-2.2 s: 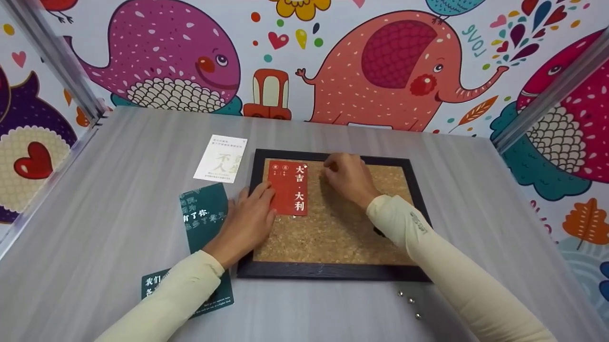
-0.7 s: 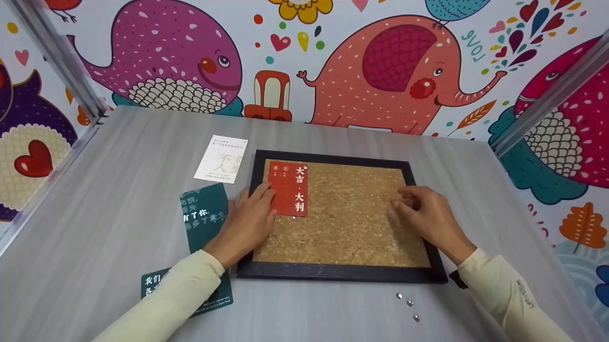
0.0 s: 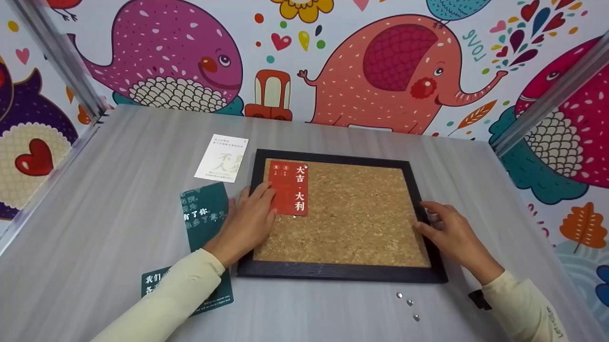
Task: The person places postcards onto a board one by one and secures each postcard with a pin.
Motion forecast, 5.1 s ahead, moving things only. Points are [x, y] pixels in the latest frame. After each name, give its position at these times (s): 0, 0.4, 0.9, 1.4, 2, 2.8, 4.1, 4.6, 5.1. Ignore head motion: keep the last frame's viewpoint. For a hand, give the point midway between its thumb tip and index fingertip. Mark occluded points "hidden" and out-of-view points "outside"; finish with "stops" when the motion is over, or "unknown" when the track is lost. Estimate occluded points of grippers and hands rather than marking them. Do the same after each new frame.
left hand: [276, 204] [276, 205] [276, 204] [274, 205] [241, 207] [217, 234] [191, 299] [184, 285] [180, 265]

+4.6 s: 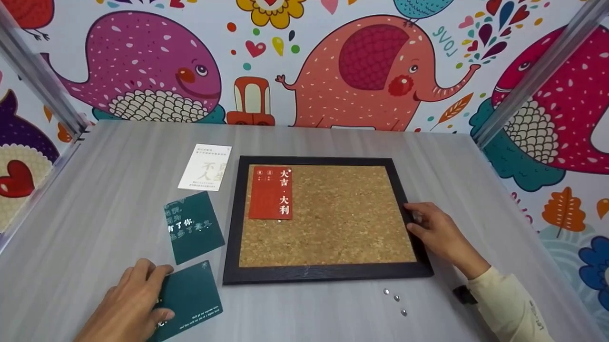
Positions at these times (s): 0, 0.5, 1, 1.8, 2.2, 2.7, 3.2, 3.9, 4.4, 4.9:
dark green landscape postcard with four lines of white text: [177, 302] [174, 293] [170, 274] [222, 246] [245, 243] [264, 240] [286, 240] [300, 238] [303, 241] [302, 244]
left hand: [172, 297] [165, 277] [164, 256] [213, 232] [238, 226] [261, 224] [286, 223] [302, 221] [302, 226] [299, 228]

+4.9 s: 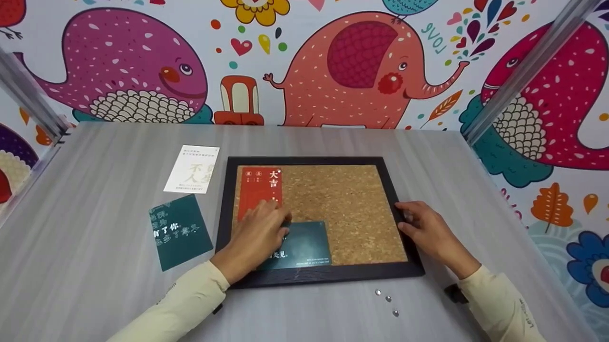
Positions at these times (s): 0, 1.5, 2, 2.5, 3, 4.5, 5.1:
left hand: [290, 230] [273, 236] [268, 248] [270, 254] [266, 255] stops
right hand: [397, 219] [396, 219] [397, 220] [397, 219] [397, 220] [396, 226] [380, 267]

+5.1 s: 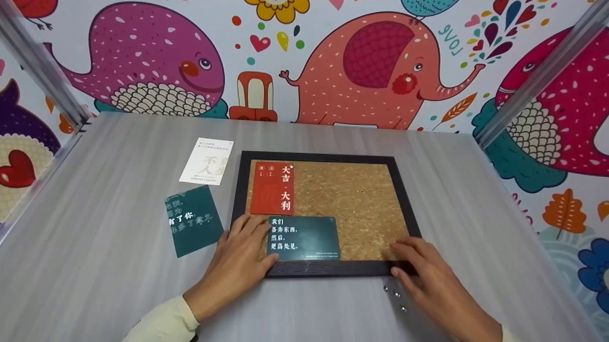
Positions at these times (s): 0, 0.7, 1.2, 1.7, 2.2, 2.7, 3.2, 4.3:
silver thumbtack: [386, 289] [386, 289] [387, 287] [392, 283] [399, 281] stops
right hand: [389, 264] [389, 305] [391, 303] [394, 298] [401, 296] [403, 294] stops

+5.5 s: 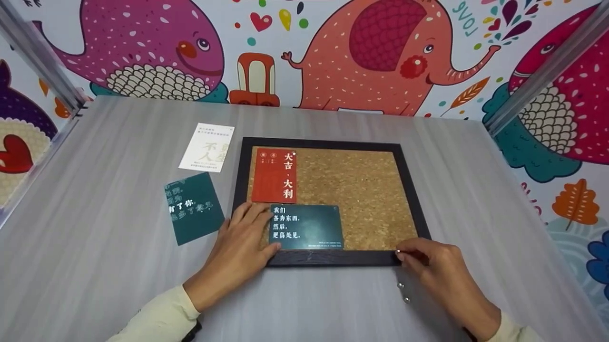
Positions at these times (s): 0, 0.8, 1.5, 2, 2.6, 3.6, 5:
silver thumbtack: [398, 251] [370, 229] [357, 218] [353, 214] [348, 211] [344, 205] [334, 207]
right hand: [396, 259] [367, 236] [358, 227] [353, 222] [349, 220] [345, 212] [337, 213]

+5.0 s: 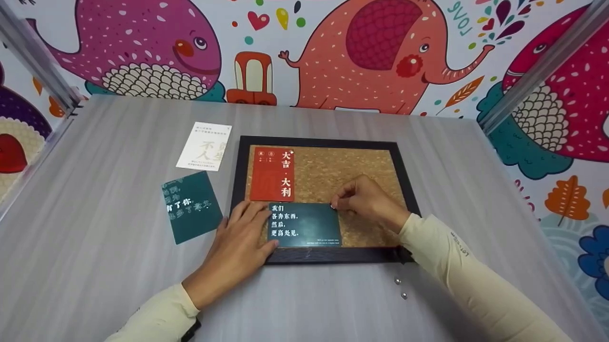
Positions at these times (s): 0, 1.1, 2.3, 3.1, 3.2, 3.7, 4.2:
right hand: [335, 211] [332, 214] [380, 212] [412, 213] [413, 215] stops

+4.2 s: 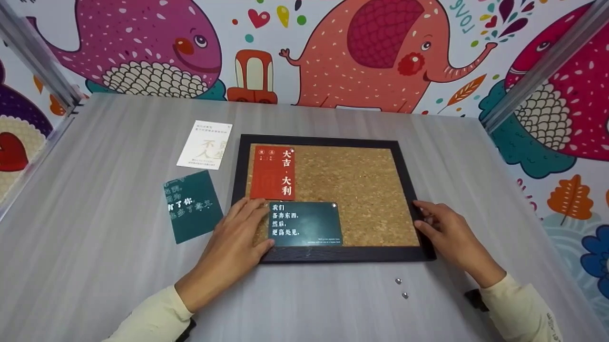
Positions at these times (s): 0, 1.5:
left hand: [270, 230] [202, 203]

